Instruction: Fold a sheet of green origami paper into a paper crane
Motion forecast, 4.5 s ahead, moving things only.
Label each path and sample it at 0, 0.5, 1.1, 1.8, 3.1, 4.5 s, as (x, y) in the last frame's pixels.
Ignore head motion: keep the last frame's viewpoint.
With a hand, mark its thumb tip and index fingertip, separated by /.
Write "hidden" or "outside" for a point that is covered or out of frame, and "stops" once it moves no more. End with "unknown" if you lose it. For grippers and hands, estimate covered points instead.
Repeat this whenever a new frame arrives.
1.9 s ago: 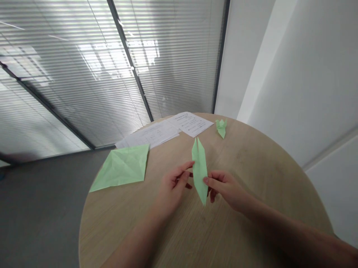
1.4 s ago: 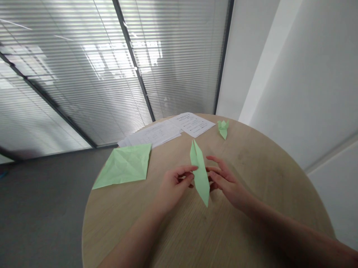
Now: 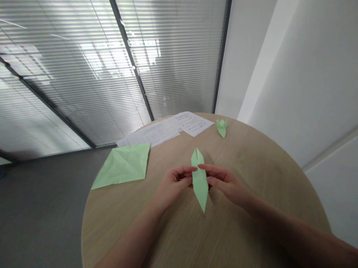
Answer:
partly folded green origami paper: (200, 179) (201, 178) (200, 179) (200, 185) (199, 200) (202, 210)
left hand: (197, 179)/(198, 171) (198, 180)/(198, 172) (197, 177)/(197, 181) (198, 176)/(193, 179) (195, 173)/(196, 185) (192, 169)/(197, 176)
right hand: (206, 180)/(196, 168) (206, 177)/(197, 169) (202, 177)/(197, 174) (201, 178)/(204, 180) (196, 189)/(207, 196) (195, 196)/(208, 202)

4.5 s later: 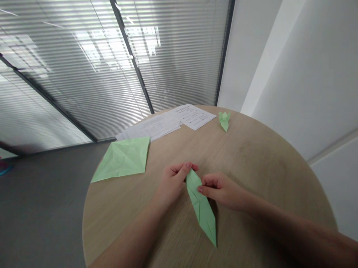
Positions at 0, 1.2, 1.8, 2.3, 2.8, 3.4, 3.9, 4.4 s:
partly folded green origami paper: (201, 205) (190, 168) (198, 174) (199, 171) (197, 160) (198, 162) (199, 169) (200, 171)
left hand: (192, 163)/(197, 170) (192, 163)/(192, 155) (194, 163)/(190, 155) (197, 174)/(199, 166) (199, 173)/(199, 165) (199, 171)/(198, 160) (197, 167)/(199, 174) (197, 167)/(198, 176)
right hand: (195, 190)/(208, 196) (202, 176)/(192, 167) (205, 171)/(198, 164) (203, 172)/(199, 169) (201, 173)/(204, 172) (201, 172)/(200, 174) (200, 170)/(204, 178) (202, 168)/(203, 178)

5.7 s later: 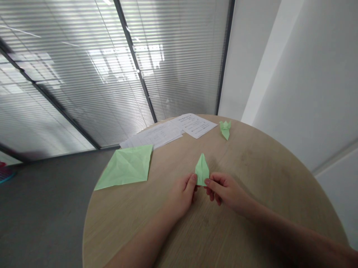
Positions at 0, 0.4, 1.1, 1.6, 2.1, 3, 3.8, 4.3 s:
partly folded green origami paper: (202, 171) (202, 172) (201, 185) (201, 182) (198, 173) (201, 167) (203, 170) (200, 171)
left hand: (197, 175)/(198, 188) (204, 179)/(204, 188) (199, 175)/(198, 189) (196, 173)/(198, 187) (194, 172)/(194, 186) (194, 172)/(189, 164) (201, 180)/(202, 180) (200, 181)/(201, 178)
right hand: (202, 179)/(209, 192) (204, 176)/(207, 186) (202, 183)/(208, 192) (204, 180)/(209, 190) (204, 178)/(201, 179) (205, 175)/(201, 172) (203, 179)/(202, 177) (199, 188)/(199, 180)

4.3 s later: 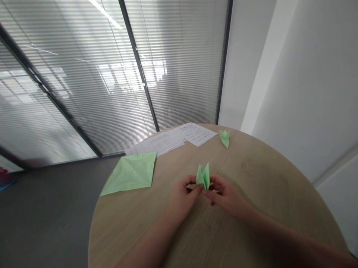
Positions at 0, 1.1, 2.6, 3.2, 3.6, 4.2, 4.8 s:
partly folded green origami paper: (203, 177) (203, 177) (205, 182) (205, 184) (206, 188) (205, 190) (207, 188)
right hand: (202, 193)/(202, 186) (206, 186)/(210, 185) (210, 190)/(208, 185) (212, 190)/(206, 187) (212, 191)/(207, 188) (208, 192)/(205, 190) (209, 194)/(205, 190)

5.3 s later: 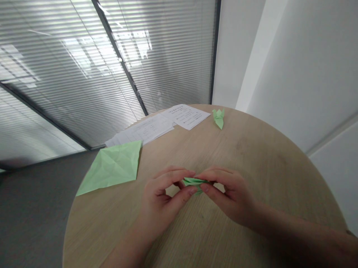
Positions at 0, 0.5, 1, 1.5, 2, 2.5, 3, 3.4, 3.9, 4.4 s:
partly folded green origami paper: (194, 183) (197, 177) (199, 178) (197, 182) (201, 184) (202, 183) (202, 184) (202, 184) (200, 182) (200, 167)
left hand: (193, 188)/(197, 177) (190, 183)/(185, 164) (176, 173)/(186, 171) (181, 186)/(190, 179) (185, 184)/(187, 187) (188, 184)/(191, 175) (187, 183)/(188, 186) (187, 179)/(187, 177) (186, 175)/(184, 170) (206, 182)/(195, 181)
right hand: (201, 187)/(195, 187) (200, 186)/(199, 172) (205, 183)/(203, 177) (204, 186)/(200, 185) (203, 188)/(204, 187) (203, 185)/(200, 177) (206, 183)/(203, 181) (205, 183)/(201, 179) (202, 182)/(197, 179) (201, 171)/(212, 171)

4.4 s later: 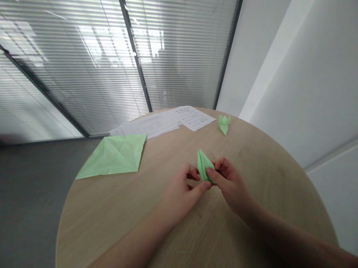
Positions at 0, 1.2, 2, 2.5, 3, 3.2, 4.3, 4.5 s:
partly folded green origami paper: (205, 167) (202, 165) (198, 165) (201, 174) (199, 170) (201, 170) (197, 170) (197, 168)
left hand: (209, 182)/(198, 180) (197, 173)/(195, 170) (197, 174)/(196, 172) (196, 175)/(201, 178) (197, 175)/(187, 174) (198, 178)/(187, 177) (195, 172)/(194, 174) (196, 172)/(197, 173)
right hand: (206, 170)/(216, 172) (207, 172)/(205, 164) (201, 179)/(199, 166) (205, 177)/(205, 177) (207, 174)/(205, 173) (203, 173)/(202, 165) (203, 174)/(198, 179) (207, 172)/(198, 178)

